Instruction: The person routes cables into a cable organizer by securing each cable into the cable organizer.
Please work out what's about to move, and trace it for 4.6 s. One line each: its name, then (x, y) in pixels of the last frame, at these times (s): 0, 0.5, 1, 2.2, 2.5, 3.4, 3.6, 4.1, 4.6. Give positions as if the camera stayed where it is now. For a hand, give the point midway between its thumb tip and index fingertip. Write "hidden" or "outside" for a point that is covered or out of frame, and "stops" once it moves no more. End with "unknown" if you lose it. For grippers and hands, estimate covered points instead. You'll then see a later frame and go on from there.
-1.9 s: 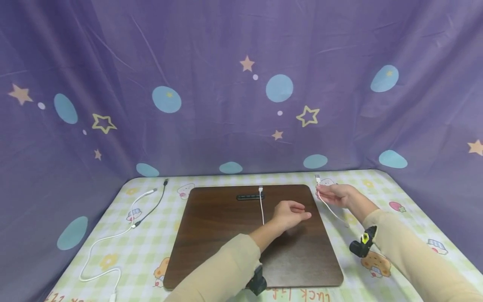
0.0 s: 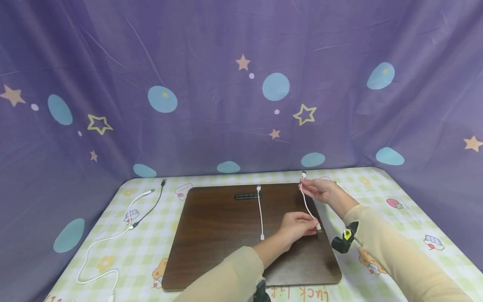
short white USB cable: (306, 204) (299, 204) (295, 208) (266, 212) (260, 213) (255, 211) (254, 211) (253, 206) (253, 207)
left hand: (312, 223) (301, 224) (291, 226) (260, 234) (254, 235) (255, 233) (254, 231) stops
right hand: (296, 181) (293, 182) (289, 182) (260, 187) (255, 188) (249, 186) stops

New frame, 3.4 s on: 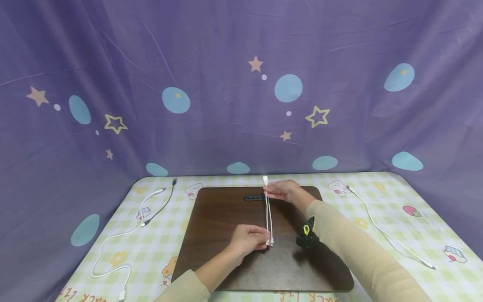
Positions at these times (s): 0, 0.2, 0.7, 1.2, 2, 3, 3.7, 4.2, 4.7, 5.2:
left hand: (264, 235) (263, 233) (261, 229) (261, 230) (261, 235) (261, 215) (270, 211) (276, 210) (281, 210) (286, 211)
right hand: (259, 188) (258, 187) (257, 185) (256, 187) (255, 189) (278, 182) (313, 187) (328, 186) (337, 187) (344, 188)

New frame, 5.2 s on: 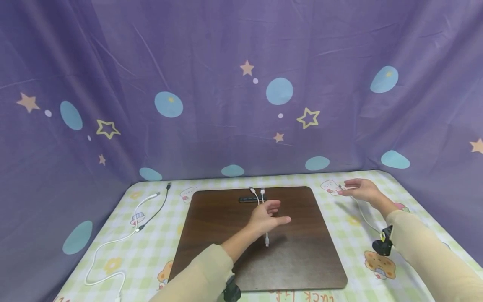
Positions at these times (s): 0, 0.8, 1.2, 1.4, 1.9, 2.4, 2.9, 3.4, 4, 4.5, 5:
longer white USB cable: (368, 223) (368, 223) (368, 220) (366, 219) (364, 219) (363, 221) (358, 222) (357, 221) (352, 221) (339, 221) (334, 219)
left hand: (280, 211) (287, 213) (288, 214) (287, 215) (287, 216) (289, 216) (289, 216) (291, 214) (295, 213) (304, 213) (321, 219)
right hand: (336, 187) (340, 192) (340, 192) (339, 192) (341, 194) (335, 192) (327, 189) (324, 187) (321, 181) (318, 177) (317, 175)

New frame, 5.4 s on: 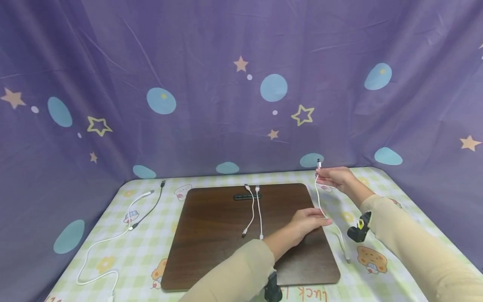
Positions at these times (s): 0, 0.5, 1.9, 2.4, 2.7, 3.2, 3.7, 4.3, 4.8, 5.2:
longer white USB cable: (325, 216) (323, 210) (292, 221) (276, 225) (266, 225) (249, 220) (244, 223) (245, 228) stops
left hand: (324, 218) (327, 222) (292, 241) (274, 244) (263, 244) (246, 239) (240, 245) (241, 251) (245, 252) (245, 253)
right hand: (311, 172) (309, 169) (278, 173) (268, 176) (260, 176) (247, 174) (241, 181) (241, 188) stops

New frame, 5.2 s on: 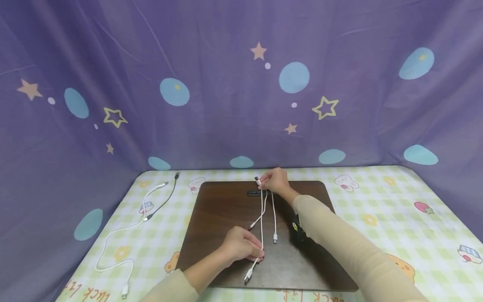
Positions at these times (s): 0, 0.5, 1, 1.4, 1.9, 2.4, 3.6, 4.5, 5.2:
longer white USB cable: (262, 229) (256, 228) (250, 228) stops
left hand: (258, 253) (254, 247) (244, 235) (232, 222) (219, 211) (209, 205) (198, 198) (185, 189) (172, 183)
right hand: (254, 185) (255, 183) (256, 179) (258, 183) (260, 189) (261, 193) (282, 219) (312, 229) (313, 235)

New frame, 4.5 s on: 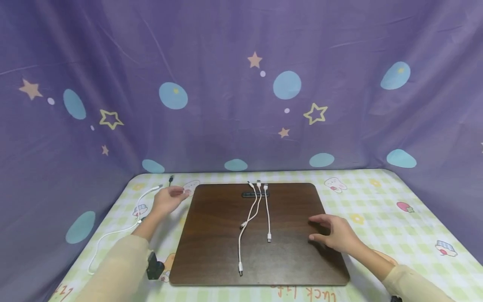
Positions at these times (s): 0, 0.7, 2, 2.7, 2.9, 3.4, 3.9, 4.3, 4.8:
short black USB cable: (170, 183) (170, 183) (178, 175) (178, 175) (170, 192) (171, 196) (165, 205) (168, 210) (174, 213)
left hand: (181, 191) (168, 185) (165, 183) (164, 183) (164, 184) (164, 189) (160, 188) (162, 188) (166, 187)
right hand: (304, 228) (305, 233) (304, 231) (304, 232) (304, 231) (304, 232) (300, 226) (284, 220) (253, 209)

